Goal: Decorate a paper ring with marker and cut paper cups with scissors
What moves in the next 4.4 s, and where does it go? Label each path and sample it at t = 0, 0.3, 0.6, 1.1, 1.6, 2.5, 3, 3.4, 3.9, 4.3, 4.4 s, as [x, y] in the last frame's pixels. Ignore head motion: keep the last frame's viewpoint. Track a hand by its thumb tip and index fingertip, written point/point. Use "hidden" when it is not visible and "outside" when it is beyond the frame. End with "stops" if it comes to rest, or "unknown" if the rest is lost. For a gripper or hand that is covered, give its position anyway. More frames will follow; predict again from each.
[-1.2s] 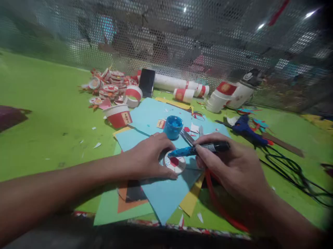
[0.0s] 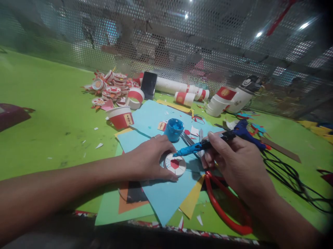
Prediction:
black marker with blue-painted tip: [204, 145] [229, 125] [200, 118] [207, 124] [227, 121] [205, 153] [199, 153] [199, 153] [199, 161] [199, 159] [209, 156]
right hand: [208, 136]/[207, 145] [239, 118]/[231, 124] [202, 114]/[202, 117] [211, 122]/[209, 123] [232, 115]/[229, 120] [204, 150]/[204, 154] [198, 153]/[197, 154] [197, 153]/[197, 154] [196, 163]/[193, 161] [198, 159]/[195, 158] [207, 154]/[204, 154]

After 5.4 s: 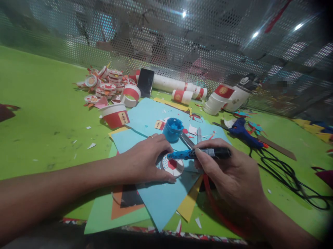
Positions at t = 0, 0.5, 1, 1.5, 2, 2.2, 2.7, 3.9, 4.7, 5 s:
black marker with blue-painted tip: [198, 154] [200, 153] [198, 153] [207, 151] [201, 153] [201, 152] [199, 152] [204, 154] [201, 154] [200, 155]
right hand: [197, 153]/[195, 153] [199, 151]/[198, 152] [197, 152]/[196, 152] [204, 148]/[204, 151] [199, 149]/[200, 153] [199, 149]/[201, 153] [197, 150]/[198, 152] [201, 150]/[203, 156] [197, 151]/[199, 155] [197, 152]/[199, 157]

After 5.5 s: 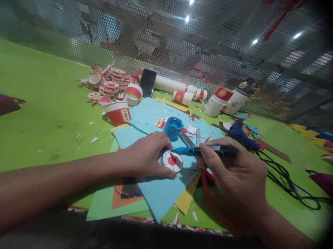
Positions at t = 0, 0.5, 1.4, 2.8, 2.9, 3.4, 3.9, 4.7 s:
black marker with blue-painted tip: [203, 151] [208, 150] [198, 150] [209, 144] [204, 146] [198, 149] [196, 148] [204, 148]
right hand: [200, 147]/[203, 153] [207, 142]/[206, 150] [196, 145]/[196, 151] [211, 134]/[210, 145] [205, 137]/[204, 147] [196, 142]/[196, 148] [194, 142]/[195, 149] [200, 141]/[204, 153]

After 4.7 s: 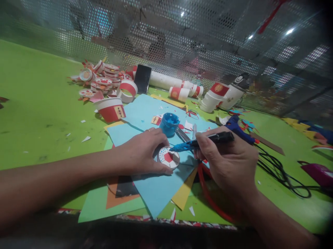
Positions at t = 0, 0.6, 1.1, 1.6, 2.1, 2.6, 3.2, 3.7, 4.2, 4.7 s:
black marker with blue-painted tip: [201, 142] [196, 143] [196, 143] [194, 144] [202, 146] [196, 146] [193, 144] [193, 146] [202, 141] [197, 143]
right hand: [196, 136]/[201, 147] [191, 138]/[195, 147] [189, 138]/[193, 146] [185, 140]/[195, 150] [194, 137]/[201, 149] [190, 138]/[197, 150] [187, 138]/[194, 149] [184, 138]/[193, 153] [197, 132]/[202, 146] [192, 136]/[198, 148]

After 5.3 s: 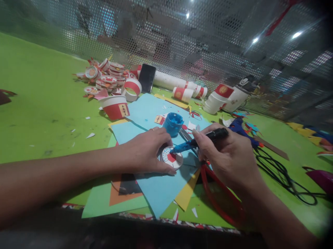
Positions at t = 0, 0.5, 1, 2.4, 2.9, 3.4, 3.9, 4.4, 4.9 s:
black marker with blue-painted tip: [198, 142] [204, 141] [229, 138] [202, 140] [200, 140] [199, 141] [197, 145] [214, 141] [204, 143]
left hand: [174, 174]/[169, 150] [176, 173]/[169, 150] [177, 178]/[169, 150] [172, 168]/[168, 150] stops
right hand: [195, 133]/[203, 150] [204, 130]/[209, 147] [232, 123]/[229, 142] [202, 138]/[199, 141] [200, 137]/[196, 141] [196, 140]/[194, 143] [191, 147]/[191, 150] [210, 138]/[208, 143] [201, 142]/[200, 144]

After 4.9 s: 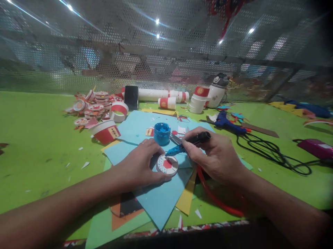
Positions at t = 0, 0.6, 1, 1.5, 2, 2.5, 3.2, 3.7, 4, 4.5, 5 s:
right hand: [185, 145]/[184, 146] [181, 145]/[183, 150] [179, 143]/[182, 147] [187, 137]/[191, 145] [184, 140]/[186, 147] [182, 142]/[184, 147] [182, 141]/[186, 148] [181, 142]/[188, 150] [180, 140]/[193, 154] [184, 140]/[194, 153] [180, 143]/[189, 151]

